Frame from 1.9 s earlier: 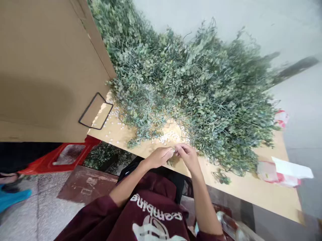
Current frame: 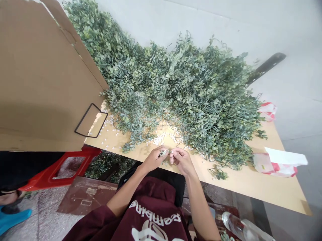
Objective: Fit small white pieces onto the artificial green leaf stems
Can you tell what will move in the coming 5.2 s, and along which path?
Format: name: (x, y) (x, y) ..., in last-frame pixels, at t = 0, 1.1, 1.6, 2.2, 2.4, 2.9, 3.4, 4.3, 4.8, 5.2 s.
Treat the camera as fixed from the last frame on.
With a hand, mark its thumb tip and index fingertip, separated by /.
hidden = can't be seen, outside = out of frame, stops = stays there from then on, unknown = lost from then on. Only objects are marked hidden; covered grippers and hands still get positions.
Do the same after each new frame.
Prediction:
left hand: (168, 152)/(168, 156) (168, 152)/(168, 158) (167, 151)/(166, 158) (170, 155)/(168, 153) (171, 158)/(169, 154) (170, 156)/(171, 154) (169, 154)/(170, 156) stops
right hand: (173, 152)/(172, 153) (169, 150)/(169, 153) (169, 151)/(169, 151) (176, 143)/(175, 141) (177, 142)/(176, 143) (179, 147)/(178, 149) (174, 154)/(173, 156) (170, 151)/(170, 153) (169, 150)/(169, 153) (169, 150)/(167, 154)

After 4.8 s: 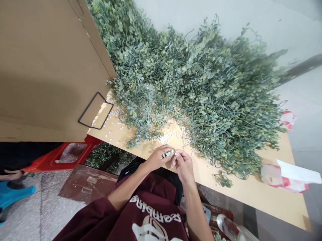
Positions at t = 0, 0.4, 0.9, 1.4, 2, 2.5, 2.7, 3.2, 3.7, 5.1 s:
green leaf sprig: (168, 155) (168, 155) (167, 154) (165, 153) (168, 164) (131, 162) (131, 160) hidden hidden hidden
green leaf sprig: hidden hidden hidden hidden hidden hidden (227, 136) (245, 154) (176, 160) (162, 157)
left hand: (174, 153)/(173, 158) (174, 154)/(172, 159) (173, 153)/(172, 158) (172, 152)/(169, 158) (175, 165)/(168, 169) (134, 167)/(132, 160) (133, 160)/(133, 154) (162, 189)/(161, 190) (173, 162)/(171, 161) (160, 156)/(162, 152)
right hand: (176, 152)/(175, 154) (176, 152)/(174, 155) (175, 156)/(173, 153) (174, 156)/(170, 153) (177, 168)/(175, 170) (237, 145)/(232, 137) (227, 135)/(224, 130) (238, 157)/(230, 155) (183, 164)/(180, 163) (164, 163)/(166, 151)

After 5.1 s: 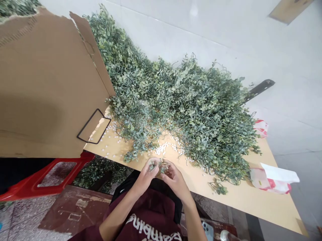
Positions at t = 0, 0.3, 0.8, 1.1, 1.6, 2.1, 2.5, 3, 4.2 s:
green leaf sprig: (159, 167) (157, 164) (162, 165) (164, 165) (166, 165) (166, 164) (166, 165) (166, 166) (165, 168)
left hand: (157, 166)/(159, 162) (155, 161)/(160, 165) (162, 161)/(166, 166) (163, 161)/(163, 170) (165, 166)/(163, 172) (165, 166)/(164, 173) (165, 167)/(163, 173) (165, 167)/(163, 174) (166, 173)/(168, 170)
right hand: (162, 173)/(162, 161) (169, 156)/(166, 152) (170, 151)/(169, 154) (178, 154)/(176, 153) (169, 166)/(169, 169) (169, 163)/(169, 168) (168, 163)/(168, 168) (168, 163)/(168, 168) (163, 151)/(165, 155)

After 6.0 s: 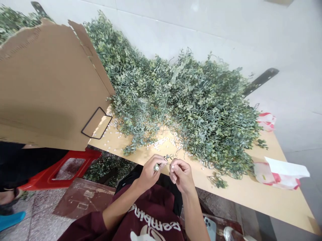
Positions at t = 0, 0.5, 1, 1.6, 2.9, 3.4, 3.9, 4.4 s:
green leaf sprig: (163, 163) (163, 162) (163, 161) (161, 158) (161, 154) stops
small white piece: (173, 167) (170, 166) (169, 163) (168, 161) hidden hidden hidden hidden
left hand: (163, 164)/(166, 164) (165, 164)/(166, 165) (164, 163)/(165, 164) (163, 161)/(164, 162) (163, 155)/(164, 158) stops
right hand: (174, 165)/(172, 167) (171, 164)/(170, 166) (171, 162)/(170, 165) (169, 159)/(168, 162) (166, 152)/(165, 155) stops

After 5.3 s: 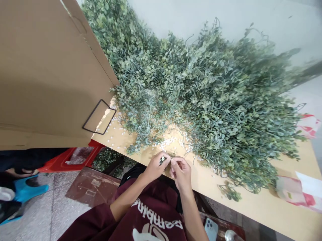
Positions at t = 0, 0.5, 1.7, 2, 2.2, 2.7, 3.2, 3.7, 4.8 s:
green leaf sprig: (166, 159) (165, 160) (170, 161) (175, 162) (174, 163) (169, 161) (169, 161) (168, 161) (167, 164)
left hand: (170, 159)/(169, 162) (170, 160)/(169, 164) (174, 164)/(177, 159) (174, 164)/(178, 164) (174, 164)/(177, 164) (177, 163)/(179, 161) (175, 162)/(178, 153) (174, 161)/(178, 154) (173, 166)/(177, 156)
right hand: (173, 160)/(173, 162) (174, 163)/(171, 161) (176, 150)/(174, 151) (183, 157)/(181, 154) (188, 166)/(187, 162) (183, 161)/(181, 161) (179, 161)/(177, 166) (179, 161)/(178, 164) (177, 171)/(173, 168)

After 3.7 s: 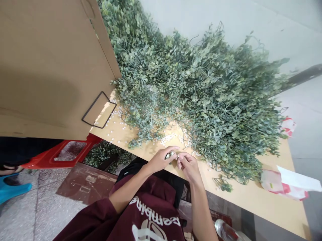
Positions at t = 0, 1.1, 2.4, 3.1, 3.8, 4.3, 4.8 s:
green leaf sprig: hidden hidden (188, 179) (160, 161) (164, 153) (168, 164) (168, 164)
left hand: (176, 156)/(180, 149) (175, 160)/(178, 151) (173, 177)/(177, 161) (152, 153)/(154, 155) (168, 152)/(172, 152) (174, 156)/(172, 162) (176, 158)/(173, 163)
right hand: (180, 155)/(179, 158) (179, 165)/(174, 162) (197, 171)/(190, 175) (168, 158)/(165, 163) (179, 144)/(179, 146) (179, 157)/(177, 157) (179, 156)/(177, 158)

